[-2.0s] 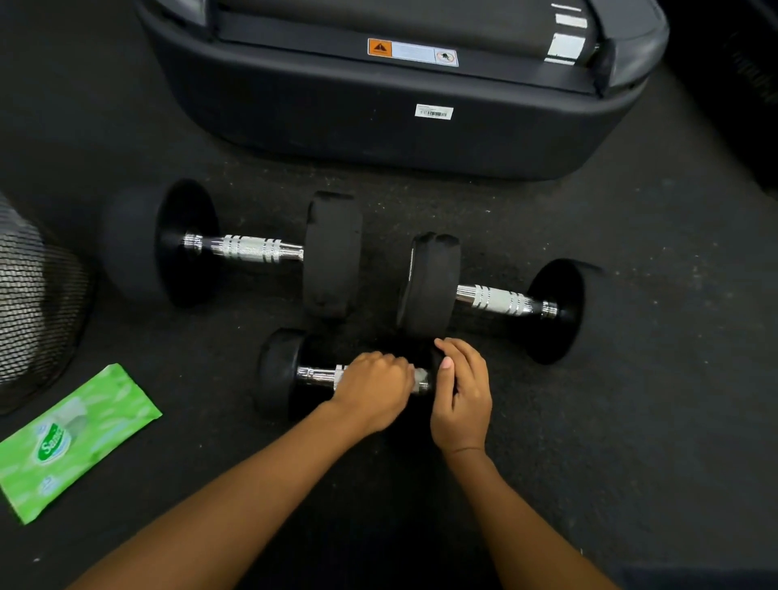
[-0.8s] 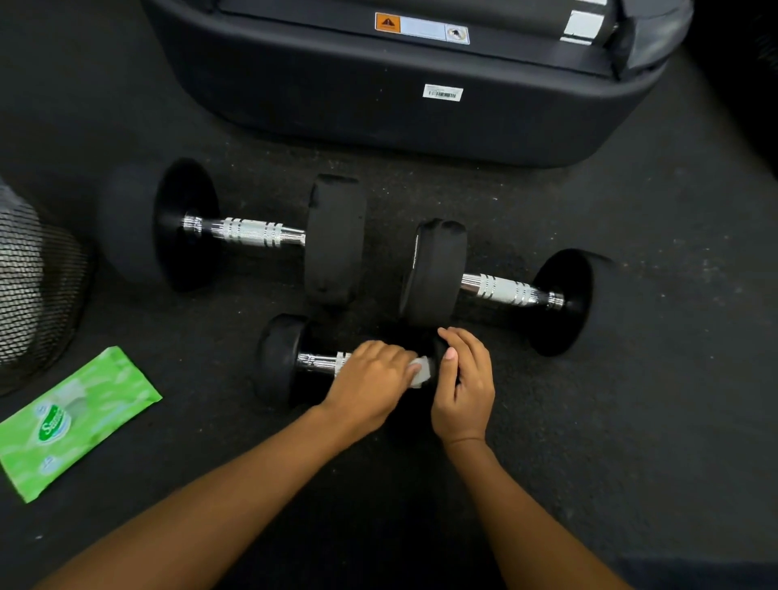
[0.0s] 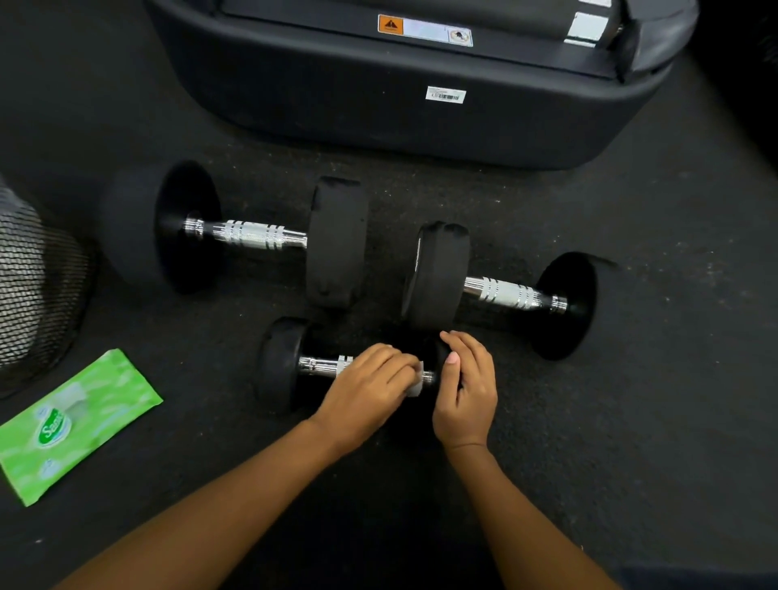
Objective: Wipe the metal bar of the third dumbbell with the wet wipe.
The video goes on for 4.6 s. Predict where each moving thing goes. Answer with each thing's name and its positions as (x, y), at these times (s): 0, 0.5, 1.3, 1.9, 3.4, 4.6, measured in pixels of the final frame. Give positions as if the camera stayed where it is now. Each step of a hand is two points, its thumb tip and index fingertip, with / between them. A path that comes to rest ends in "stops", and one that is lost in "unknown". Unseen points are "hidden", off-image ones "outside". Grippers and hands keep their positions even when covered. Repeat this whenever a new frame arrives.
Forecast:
left hand: (409, 381)/(412, 374) (405, 383)/(411, 367) (400, 359)/(394, 369) (423, 364)/(408, 377) (405, 377)/(405, 375) (410, 390)/(414, 373)

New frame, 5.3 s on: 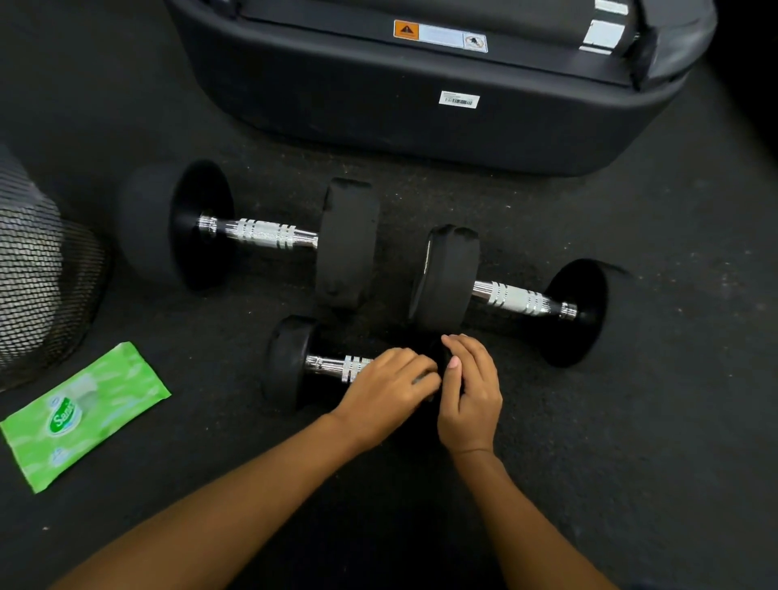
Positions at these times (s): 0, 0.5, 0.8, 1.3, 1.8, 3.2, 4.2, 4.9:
white wet wipe: (427, 382) (429, 381) (411, 368) (417, 367) (433, 375) (428, 390) (426, 370) (415, 381)
left hand: (427, 382)/(430, 382) (427, 372)/(424, 369) (412, 353)/(407, 352) (419, 354)/(402, 361) (433, 358)/(419, 366) (421, 379)/(426, 373) (426, 353)/(412, 357) (416, 381)/(414, 368)

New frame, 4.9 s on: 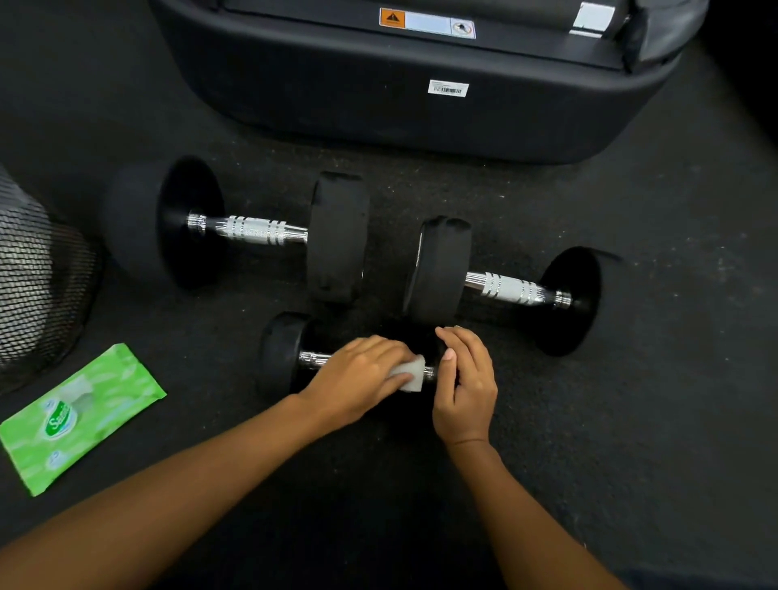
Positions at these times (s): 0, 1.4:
white wet wipe: (410, 373) (334, 259)
left hand: (411, 374)/(409, 361) (359, 277)/(338, 211)
right hand: (454, 348)/(440, 328) (347, 262)/(343, 273)

